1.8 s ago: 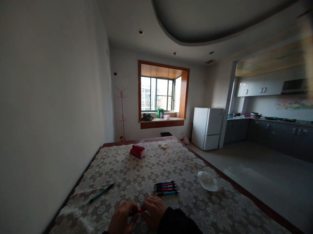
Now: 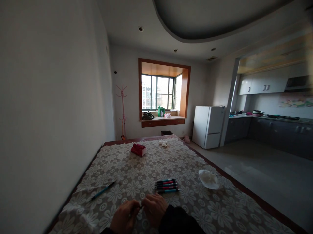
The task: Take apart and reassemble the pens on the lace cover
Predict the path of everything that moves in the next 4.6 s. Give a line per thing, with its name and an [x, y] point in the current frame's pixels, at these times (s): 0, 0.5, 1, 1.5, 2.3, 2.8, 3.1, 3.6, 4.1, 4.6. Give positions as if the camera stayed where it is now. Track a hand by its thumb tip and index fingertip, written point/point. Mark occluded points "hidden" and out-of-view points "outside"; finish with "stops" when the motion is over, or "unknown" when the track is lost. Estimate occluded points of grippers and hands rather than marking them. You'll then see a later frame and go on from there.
left hand: [138, 207]/[140, 209] [136, 207]/[142, 205] [134, 205]/[139, 204] [133, 204]/[138, 204] [133, 202]/[136, 202] [133, 207]/[140, 202] [133, 207]/[141, 201] [135, 208]/[143, 205] [132, 206]/[138, 204] [129, 204]/[134, 201]
right hand: [145, 208]/[143, 206] [145, 205]/[143, 205] [147, 201]/[145, 203] [150, 199]/[146, 201] [149, 200]/[146, 202] [149, 200]/[146, 202] [148, 200]/[145, 202] [146, 204]/[147, 204] [144, 205]/[150, 204] [148, 207]/[144, 208]

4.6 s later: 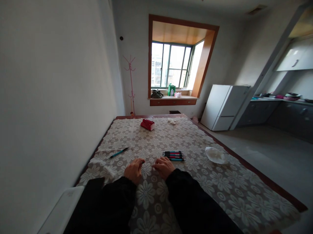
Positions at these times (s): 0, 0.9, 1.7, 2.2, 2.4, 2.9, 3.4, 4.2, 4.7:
thin white ink refill: hidden [154, 172] hidden hidden hidden [152, 164] [152, 166] [154, 168] [155, 169]
left hand: [140, 164]/[145, 163] [140, 164]/[144, 162] [140, 164]/[144, 163] [141, 163]/[145, 162] [144, 164]/[149, 163] [144, 167]/[147, 163] [145, 167]/[146, 165] [146, 169]/[147, 168] [146, 170]/[147, 170]
right hand: [156, 168]/[152, 168] [161, 169]/[155, 165] [156, 167]/[153, 169] [157, 166]/[156, 164] [156, 163]/[154, 159] [156, 164]/[156, 165] [156, 166]/[155, 165] [159, 164]/[158, 164] [163, 161]/[161, 161]

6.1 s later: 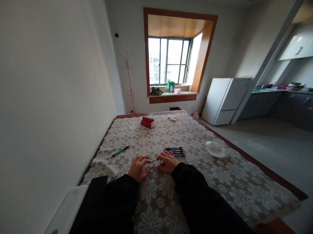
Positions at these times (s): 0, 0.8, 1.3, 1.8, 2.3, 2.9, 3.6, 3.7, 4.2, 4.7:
red pen barrel with black grip: [161, 165] [157, 164] hidden hidden hidden [159, 162] [160, 162] [159, 162] [154, 163] [161, 155]
right hand: [158, 167]/[157, 161] [152, 166]/[153, 165] [159, 165]/[158, 164] [156, 164]/[156, 164] [154, 166]/[154, 165] [158, 163]/[158, 162] [159, 163]/[158, 163] [159, 163]/[158, 163] [154, 164]/[153, 163] [161, 153]/[164, 142]

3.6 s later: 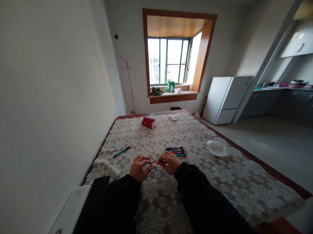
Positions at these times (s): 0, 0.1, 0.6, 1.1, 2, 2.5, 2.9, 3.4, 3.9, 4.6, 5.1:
red pen barrel with black grip: [161, 162] [161, 163] [156, 163] [162, 155] [163, 157] [164, 156] [165, 155] [166, 154] [167, 156] [166, 155] [159, 164]
right hand: [160, 164]/[159, 164] [160, 164]/[160, 164] [155, 165]/[154, 164] [163, 153]/[165, 142] [163, 152]/[164, 150] [164, 151]/[165, 147] [165, 150]/[166, 148] [168, 147]/[171, 139] [167, 148]/[168, 147] [163, 153]/[161, 153] [159, 165]/[155, 165]

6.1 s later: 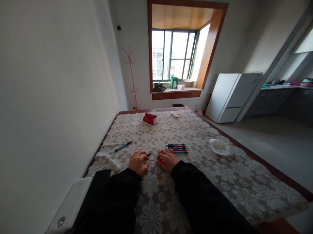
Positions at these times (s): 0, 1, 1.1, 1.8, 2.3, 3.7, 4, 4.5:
red pen barrel with black grip: [161, 161] hidden hidden hidden [163, 152] hidden hidden hidden
right hand: [158, 161]/[158, 160] [158, 159]/[158, 160] [158, 159]/[158, 160] [158, 157]/[157, 159] [162, 155]/[160, 150] [158, 162]/[153, 159] [158, 161]/[156, 158] [157, 161]/[157, 160]

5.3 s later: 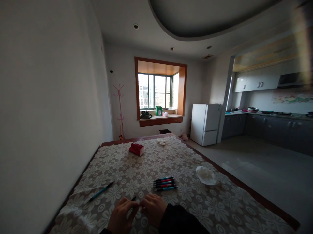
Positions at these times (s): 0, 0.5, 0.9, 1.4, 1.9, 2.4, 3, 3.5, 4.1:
red pen barrel with black grip: hidden hidden hidden [143, 205] [146, 197] [144, 199] [144, 199] [145, 197] [145, 196]
thin white ink refill: hidden hidden [138, 203] [140, 201] [142, 199] [148, 188] [150, 187] stops
left hand: [136, 209]/[139, 208] [136, 208]/[137, 208] [135, 208]/[137, 205] [136, 206]/[135, 194] [140, 211]/[142, 206] [142, 215]/[142, 210] [140, 211]/[140, 211] [141, 213]/[141, 209] [139, 210]/[140, 209]
right hand: [142, 210]/[141, 207] [143, 209]/[140, 207] [142, 210]/[139, 207] [142, 201]/[142, 203] [147, 193]/[146, 192] [146, 195]/[145, 194] [148, 192]/[150, 187] stops

